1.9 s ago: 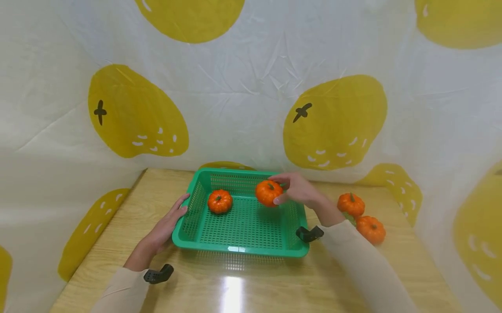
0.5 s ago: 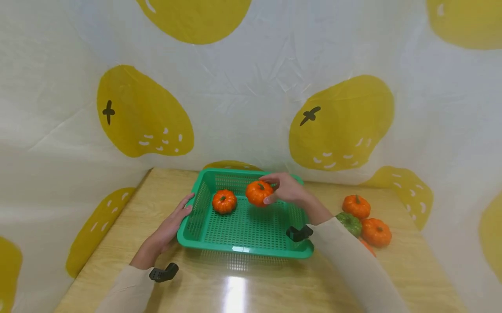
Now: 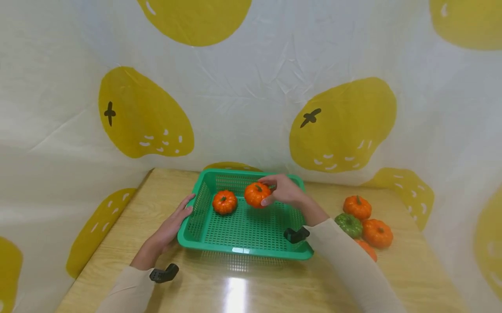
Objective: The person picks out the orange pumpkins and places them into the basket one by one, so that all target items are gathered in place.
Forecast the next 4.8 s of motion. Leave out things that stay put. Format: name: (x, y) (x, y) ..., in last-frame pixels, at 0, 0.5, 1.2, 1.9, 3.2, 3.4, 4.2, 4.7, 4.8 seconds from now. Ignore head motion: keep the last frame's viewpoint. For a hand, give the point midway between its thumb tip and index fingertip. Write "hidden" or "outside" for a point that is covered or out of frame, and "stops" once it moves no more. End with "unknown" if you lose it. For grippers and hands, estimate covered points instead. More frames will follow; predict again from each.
small orange pumpkin: (257, 195) (255, 196) (252, 197) (251, 198) (251, 200) (250, 200) (250, 203) stops
right hand: (264, 194) (262, 195) (259, 196) (257, 196) (257, 198) (256, 199) stops

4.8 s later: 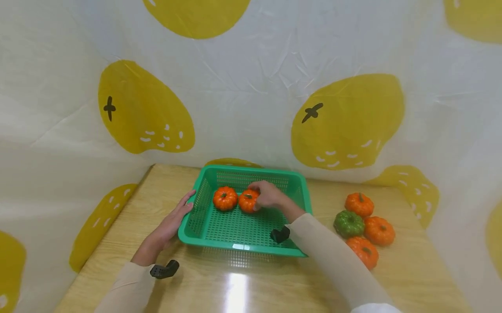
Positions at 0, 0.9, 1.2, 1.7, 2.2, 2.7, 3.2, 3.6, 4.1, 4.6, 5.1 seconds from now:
small orange pumpkin: (359, 205) (359, 205) (359, 205) (359, 205) (359, 205) (359, 205) (358, 203) (358, 200) (359, 194) (354, 191) (350, 190)
right hand: (256, 199) (276, 175) (297, 169) (329, 171) (357, 179) (372, 196) (366, 203) (368, 201) (367, 194) (364, 191) (360, 190)

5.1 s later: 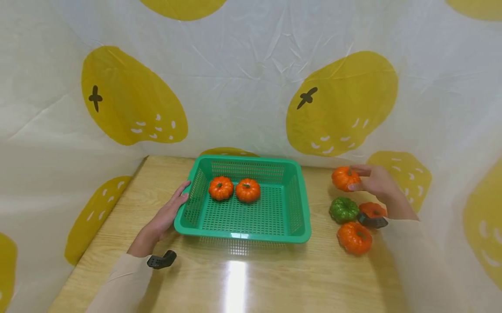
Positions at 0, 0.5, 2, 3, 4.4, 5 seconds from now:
small orange pumpkin: (345, 179) (340, 177) (331, 179) (323, 175) (306, 176) (300, 176)
right hand: (355, 178) (351, 177) (340, 177) (332, 173) (316, 173) (310, 173)

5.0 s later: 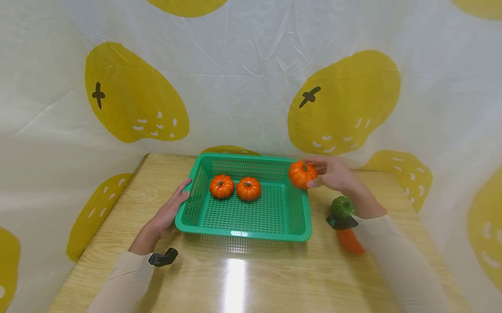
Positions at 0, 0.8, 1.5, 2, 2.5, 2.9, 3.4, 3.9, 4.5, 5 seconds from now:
small orange pumpkin: (303, 175) (293, 175) (285, 177) (281, 180) (279, 184) (277, 188) stops
right hand: (311, 173) (301, 173) (293, 177) (289, 180) (286, 184) (283, 188) (282, 190) (280, 184) (315, 167) (368, 187)

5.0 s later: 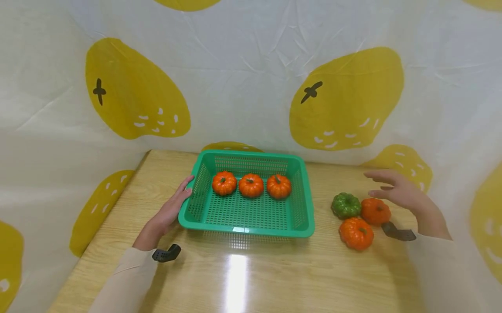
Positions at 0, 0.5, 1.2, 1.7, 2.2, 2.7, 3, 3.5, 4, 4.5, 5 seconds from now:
small orange pumpkin: (375, 212) (375, 212) (376, 211) (373, 208) (372, 201) (363, 196) (357, 194) (347, 192) (335, 191) (326, 189) (317, 190)
right hand: (373, 184) (392, 206) (384, 209) (380, 207) (379, 201) (370, 195) (365, 194) (355, 192) (343, 191) (332, 190) (323, 191)

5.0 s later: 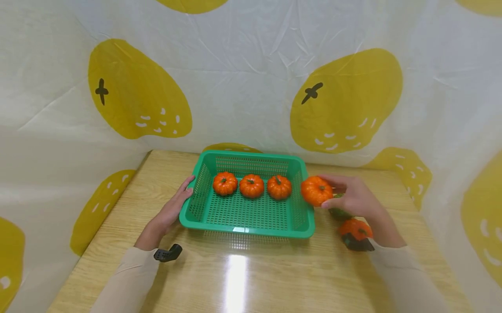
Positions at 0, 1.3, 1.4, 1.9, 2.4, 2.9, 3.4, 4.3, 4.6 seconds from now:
small orange pumpkin: (317, 191) (300, 196) (300, 196) (294, 196) (290, 195) (287, 200) (284, 205) (282, 210) (282, 210)
right hand: (323, 192) (307, 197) (306, 197) (301, 196) (296, 196) (293, 202) (291, 206) (288, 211) (288, 211)

